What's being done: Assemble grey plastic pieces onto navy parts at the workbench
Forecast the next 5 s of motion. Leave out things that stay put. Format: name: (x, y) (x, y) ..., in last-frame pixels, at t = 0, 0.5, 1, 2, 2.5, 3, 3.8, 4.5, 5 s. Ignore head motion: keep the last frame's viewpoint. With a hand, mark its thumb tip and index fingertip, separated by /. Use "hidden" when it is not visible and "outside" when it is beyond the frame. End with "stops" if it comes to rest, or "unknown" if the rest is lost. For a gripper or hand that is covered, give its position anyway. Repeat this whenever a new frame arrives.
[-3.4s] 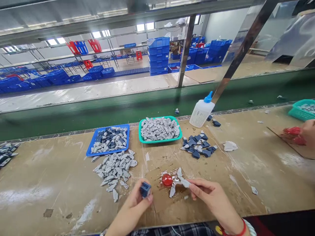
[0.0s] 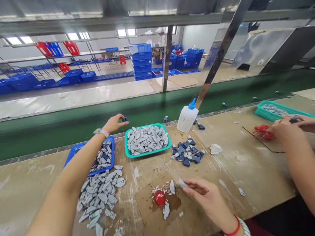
navy plastic part: (125, 120) (87, 215) (161, 231) hidden hidden hidden hidden hidden hidden
grey plastic piece: (182, 184) (176, 202) (173, 233) hidden hidden hidden hidden hidden hidden
navy plastic part: hidden hidden hidden hidden hidden (128, 127) (116, 226) (148, 224) hidden
grey plastic piece: hidden hidden hidden hidden hidden (168, 184) (180, 207) hidden hidden
left hand: (130, 117)/(128, 116) (99, 211)/(101, 210) outside/(172, 225) unknown
right hand: (184, 185)/(180, 182) (182, 207)/(176, 204) outside/(174, 235) (122, 202)/(123, 195) (114, 194)/(116, 195) (171, 185)/(167, 186) (184, 213)/(180, 208) outside (114, 179)/(117, 174)

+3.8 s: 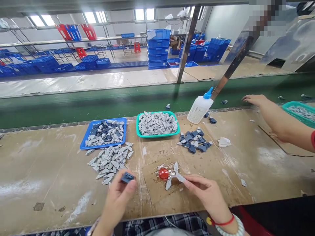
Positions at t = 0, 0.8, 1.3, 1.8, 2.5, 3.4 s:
navy plastic part: (127, 178) (153, 181) hidden hidden hidden hidden
grey plastic piece: hidden hidden hidden hidden (173, 157) (179, 175)
left hand: (135, 177)/(134, 178) (158, 178)/(163, 182) unknown
right hand: (184, 181)/(181, 179) (166, 194)/(156, 193) (125, 150)/(127, 147) unknown

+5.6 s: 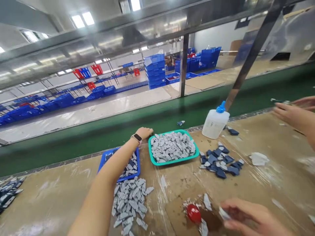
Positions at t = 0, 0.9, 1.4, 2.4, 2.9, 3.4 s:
navy plastic part: (152, 134) outside (212, 234) hidden hidden hidden
grey plastic piece: (224, 214) (220, 219) outside hidden hidden hidden
grey plastic piece: hidden hidden hidden hidden (150, 205) (221, 207)
left hand: (156, 133)/(155, 130) outside outside/(222, 222) unknown
right hand: (225, 217)/(220, 211) (226, 222)/(217, 217) outside (159, 207)/(155, 201) (153, 208)/(148, 205) (232, 217)/(222, 212)

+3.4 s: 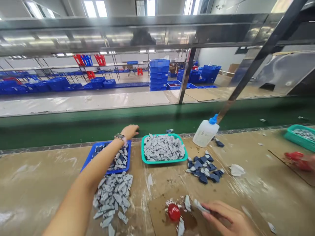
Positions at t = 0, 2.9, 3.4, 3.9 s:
navy plastic part: hidden hidden (111, 150) outside
grey plastic piece: hidden hidden (198, 204) (190, 220)
left hand: (140, 131)/(139, 129) (133, 124)/(131, 122) (121, 148)/(121, 146) outside
right hand: (208, 215)/(200, 211) (133, 229)/(127, 226) (200, 206)/(200, 207) (194, 228)/(190, 232)

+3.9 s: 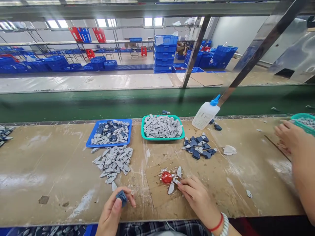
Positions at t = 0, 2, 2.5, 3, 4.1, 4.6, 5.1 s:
navy plastic part: hidden hidden (135, 109) hidden (169, 189) (70, 234) hidden
grey plastic piece: hidden hidden hidden (182, 177) (177, 190) (75, 229) hidden
left hand: (121, 195)/(130, 192) (50, 167)/(55, 163) (135, 98)/(136, 101) unknown
right hand: (180, 187)/(176, 189) (110, 199)/(117, 197) unknown

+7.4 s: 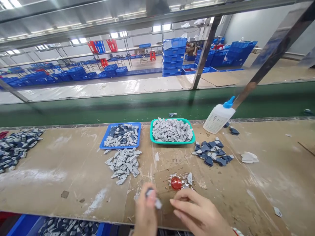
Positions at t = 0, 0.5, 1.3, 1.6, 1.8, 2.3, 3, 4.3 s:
pile of grey plastic pieces: (124, 163) (124, 163) (132, 165) (137, 162) (131, 164) stops
navy plastic part: hidden hidden hidden hidden hidden (147, 116) (124, 112) (165, 190)
grey plastic piece: hidden hidden hidden hidden hidden hidden (153, 157) (191, 188)
left hand: (147, 189)/(152, 198) (56, 219)/(62, 200) (129, 159)/(123, 152) (128, 157)/(124, 152) (115, 156)/(118, 152) (147, 119)/(147, 117) (127, 112)/(125, 111) (174, 193)/(173, 185)
right hand: (179, 207)/(169, 203) (149, 167)/(146, 157) (140, 183)/(138, 152) (150, 168)/(145, 147) (148, 168)/(147, 159) (150, 166)/(145, 160) (157, 157)/(154, 158) (201, 196)/(193, 193)

